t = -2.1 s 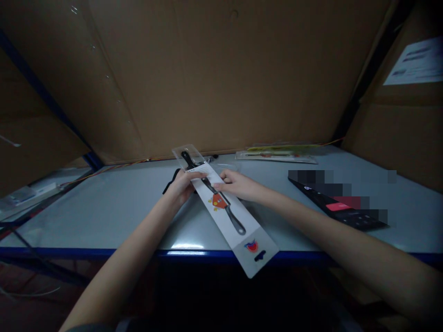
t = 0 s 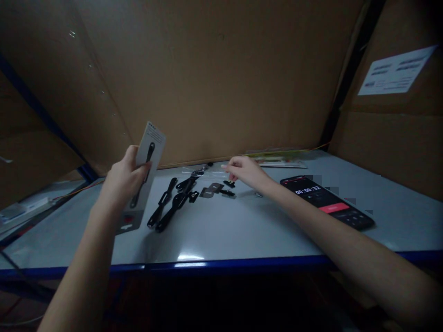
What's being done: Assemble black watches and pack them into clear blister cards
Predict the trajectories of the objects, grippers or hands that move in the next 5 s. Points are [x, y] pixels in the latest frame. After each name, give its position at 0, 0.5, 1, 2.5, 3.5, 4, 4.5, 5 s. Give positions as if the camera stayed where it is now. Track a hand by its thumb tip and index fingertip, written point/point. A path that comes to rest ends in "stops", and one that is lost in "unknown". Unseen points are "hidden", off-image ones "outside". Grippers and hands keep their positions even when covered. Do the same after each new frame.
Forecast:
yellow and white blister card pack with black tool: [155, 207] [131, 210] [131, 215] stops
black two-handled watch-shaped body: [177, 201] [177, 201] [177, 200] [193, 180] [211, 201] [211, 207] [209, 206] [212, 203]
square gray metal plate: [216, 187] [216, 187] [216, 187] [218, 192] [211, 195] [209, 202] [207, 203] [213, 200]
right hand: [222, 166]/[227, 173] [223, 172]/[229, 178] [223, 183]/[226, 183] [220, 199]/[223, 192] [210, 190]/[214, 186] [208, 197]/[211, 192] [207, 197]/[211, 193] [218, 169]/[219, 172]

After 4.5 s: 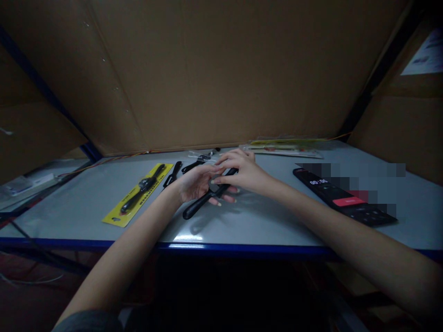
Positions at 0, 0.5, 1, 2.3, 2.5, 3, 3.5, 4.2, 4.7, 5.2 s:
black two-handled watch-shaped body: [215, 190] [219, 187] [210, 179] [190, 166] [188, 165] [186, 165] [186, 166] [194, 171] [199, 184] [202, 182]
square gray metal plate: [215, 186] [221, 184] [212, 177] [187, 166] [186, 165] [184, 165] [184, 166] [193, 171] hidden hidden
small black cap plate: [200, 182] [200, 182] [200, 182] [200, 182] [200, 182] [200, 182] [200, 182] [214, 156] [200, 179] [203, 179]
left hand: [221, 170]/[234, 178] [220, 192]/[233, 185] [213, 178]/[222, 175] [191, 162]/[200, 159] [190, 162]/[198, 158] [188, 162]/[197, 159] [189, 161]/[196, 159] [194, 161]/[205, 163] [204, 165]/[218, 176] [204, 189]/[216, 179]
right hand: [215, 181]/[218, 178] [228, 152]/[229, 156] [241, 154]/[243, 155] [206, 185]/[206, 181] [203, 185]/[198, 174] [206, 178]/[207, 177] [209, 177]/[208, 177] [221, 160]/[219, 163] [210, 182]/[202, 179] [219, 159]/[206, 156]

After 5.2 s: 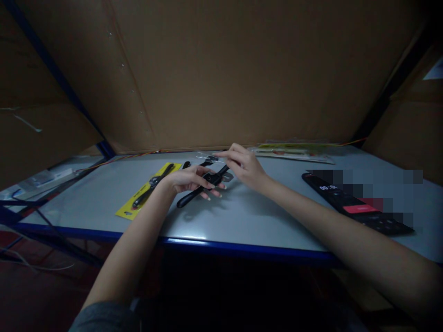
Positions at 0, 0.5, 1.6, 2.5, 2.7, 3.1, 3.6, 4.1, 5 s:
right hand: [227, 159]/[214, 156] [217, 162]/[218, 141] [215, 177]/[213, 179] [219, 176]/[212, 173] [221, 177]/[213, 175] [219, 178]/[216, 177] [219, 179]/[214, 176] [220, 176]/[217, 179] [221, 175]/[222, 176]

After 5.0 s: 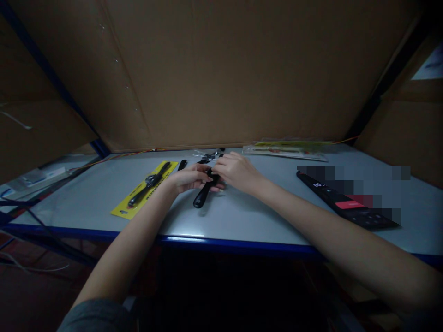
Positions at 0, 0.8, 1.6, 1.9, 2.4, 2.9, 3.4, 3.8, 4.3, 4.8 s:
left hand: [212, 182]/[221, 172] [212, 181]/[220, 170] [215, 182]/[222, 170] [215, 176]/[221, 170] [214, 170]/[220, 167] [213, 171]/[222, 166] [212, 167]/[219, 164] [211, 168]/[218, 165] stops
right hand: [217, 173]/[218, 174] [215, 170]/[215, 175] [215, 172]/[211, 170] [220, 171]/[214, 169] [218, 171]/[216, 169] [216, 168]/[218, 166] [216, 167]/[220, 165] [215, 170]/[218, 169] stops

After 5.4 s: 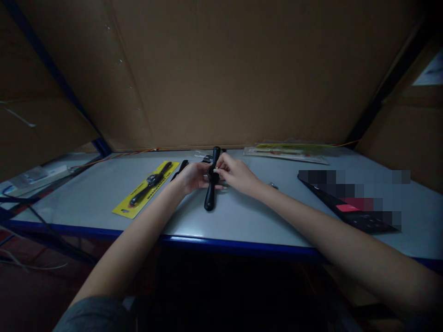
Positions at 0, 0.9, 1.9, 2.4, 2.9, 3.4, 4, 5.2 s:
left hand: [212, 169]/[217, 166] [215, 170]/[218, 167] [214, 169]/[219, 167] [218, 179]/[222, 171] [219, 183]/[221, 175] [218, 178]/[224, 171] stops

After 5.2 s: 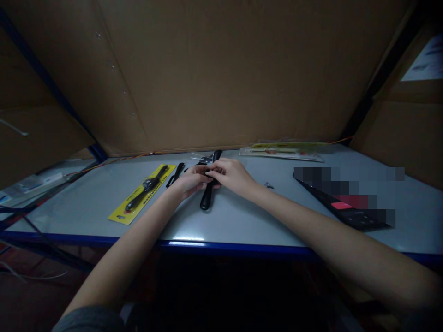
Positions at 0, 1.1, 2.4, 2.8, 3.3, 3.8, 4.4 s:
right hand: [210, 173]/[210, 174] [214, 170]/[218, 180] [214, 171]/[217, 181] [216, 170]/[215, 168] [213, 167]/[217, 177] [213, 174]/[214, 168] [215, 169]/[215, 165]

